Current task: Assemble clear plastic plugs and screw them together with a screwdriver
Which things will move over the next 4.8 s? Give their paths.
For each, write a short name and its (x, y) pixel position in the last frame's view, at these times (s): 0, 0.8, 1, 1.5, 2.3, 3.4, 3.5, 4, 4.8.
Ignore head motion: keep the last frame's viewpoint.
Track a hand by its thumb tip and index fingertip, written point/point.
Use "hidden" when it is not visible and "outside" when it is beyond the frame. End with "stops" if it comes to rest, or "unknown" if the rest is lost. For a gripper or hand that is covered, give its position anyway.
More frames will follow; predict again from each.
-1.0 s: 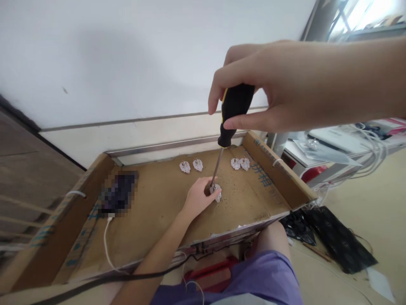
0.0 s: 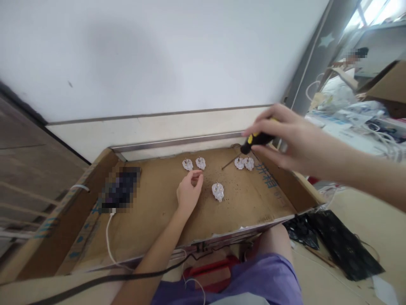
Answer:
black and yellow screwdriver: (250, 145) (245, 193) (245, 192) (245, 191) (245, 190) (249, 183) stops
white plastic plug base: (218, 192) (218, 192) (218, 192) (218, 192) (218, 192) (217, 187) (218, 185) (210, 181) (212, 184)
clear plastic plug cover: (218, 191) (218, 191) (218, 191) (218, 191) (218, 191) (218, 185) (219, 183) (216, 169) (219, 170)
left hand: (201, 177)/(201, 174) (163, 175)/(152, 167) (141, 186)/(127, 176) (131, 187)/(113, 177) (134, 184)/(119, 172) (219, 200)/(215, 184) (219, 197)/(216, 182) (215, 191)/(208, 177) (126, 209)/(115, 213)
right hand: (258, 144)/(245, 133) (251, 202)/(247, 190) (251, 201)/(248, 190) (250, 200)/(247, 188) (250, 200)/(247, 189) (213, 187)/(217, 182) (213, 184)/(217, 180) (215, 166)/(215, 163) (218, 171)/(221, 165)

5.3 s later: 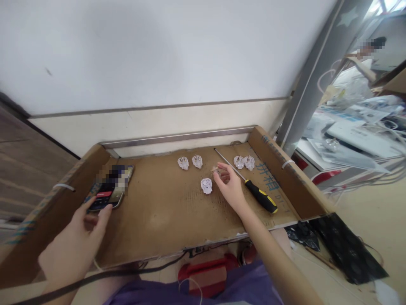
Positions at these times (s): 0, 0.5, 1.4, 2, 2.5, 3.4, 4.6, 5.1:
left hand: (110, 208)/(98, 204) (212, 175)/(212, 167) (153, 165)/(143, 158) (134, 174)/(121, 168) (141, 172)/(131, 167) (201, 185)/(202, 175) (117, 206)/(106, 201) (121, 200)/(107, 187)

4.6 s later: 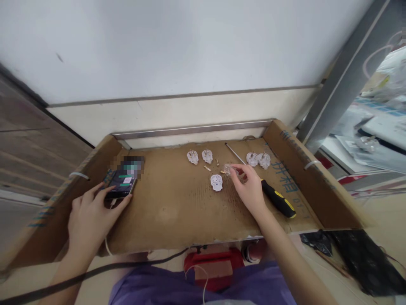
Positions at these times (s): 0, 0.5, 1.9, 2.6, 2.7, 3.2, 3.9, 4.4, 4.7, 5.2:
clear plastic plug cover: (229, 169) (229, 170) (223, 182) (234, 178) (234, 178) (235, 176) stops
left hand: (128, 196)/(118, 190) (131, 192)/(118, 178) (221, 183)/(222, 183) (123, 209)/(121, 200) (124, 210)/(122, 200) (121, 201)/(106, 189) (124, 195)/(112, 188) (127, 193)/(113, 186) (130, 192)/(122, 187) (128, 193)/(117, 187)
right hand: (233, 171)/(231, 168) (233, 171)/(231, 169) (229, 187)/(226, 179) (236, 181)/(236, 178) (237, 181)/(236, 177) stops

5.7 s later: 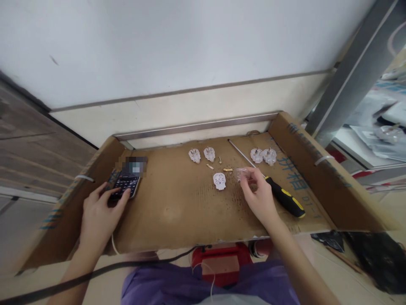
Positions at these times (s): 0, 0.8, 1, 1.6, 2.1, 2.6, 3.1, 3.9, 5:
left hand: (129, 193)/(119, 189) (133, 191)/(124, 186) (133, 190)/(125, 185) (134, 190)/(126, 186) (132, 191)/(122, 185) (131, 191)/(124, 186) (128, 195)/(120, 191) (138, 191)/(134, 186) (139, 190)/(134, 185)

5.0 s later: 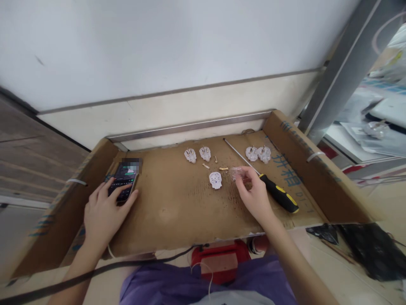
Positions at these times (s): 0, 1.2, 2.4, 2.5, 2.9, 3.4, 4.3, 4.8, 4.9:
clear plastic plug cover: (237, 174) (237, 173) (237, 174) (237, 173) (237, 173) (237, 173) (236, 173) (232, 167) (232, 158)
left hand: (134, 192)/(129, 187) (124, 198)/(117, 191) (124, 193)/(115, 188) (126, 193)/(119, 188) (130, 191)/(120, 184) unknown
right hand: (237, 177)/(235, 172) (237, 177)/(236, 173) (238, 177)/(236, 173) (238, 176)/(236, 172) (237, 177)/(236, 173) (238, 177)/(235, 172) (238, 177)/(235, 173) (235, 169)/(235, 160) (233, 163)/(233, 154)

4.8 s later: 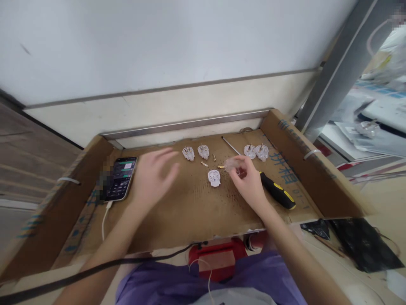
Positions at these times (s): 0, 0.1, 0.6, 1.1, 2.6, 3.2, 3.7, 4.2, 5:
black and yellow screwdriver: (263, 178) (263, 178) (263, 178) (263, 178) (263, 178) (263, 178) (326, 158) (355, 158) (330, 146)
white plastic plug base: (214, 178) (214, 178) (210, 175) (215, 172) (207, 177) (205, 174) (204, 173) stops
clear plastic plug cover: (231, 164) (231, 156) (230, 156) (233, 156) (218, 160) (221, 176) (220, 175) (229, 185) (229, 186)
brass plug pin: (221, 167) (221, 167) (221, 167) (222, 168) (209, 158) hidden hidden (208, 162) (208, 162)
left hand: (174, 165)/(174, 155) (204, 170)/(206, 160) (215, 178)/(214, 166) (220, 168)/(220, 168) (210, 159)/(211, 155) (216, 173)/(214, 168) (222, 177)/(220, 178) (231, 188)/(229, 188) (231, 187)/(229, 185)
right hand: (233, 167)/(234, 158) (232, 160)/(232, 152) (227, 156)/(230, 149) (228, 159)/(231, 151) (220, 163)/(220, 156) (239, 178)/(243, 171) (335, 140)/(355, 136) unknown

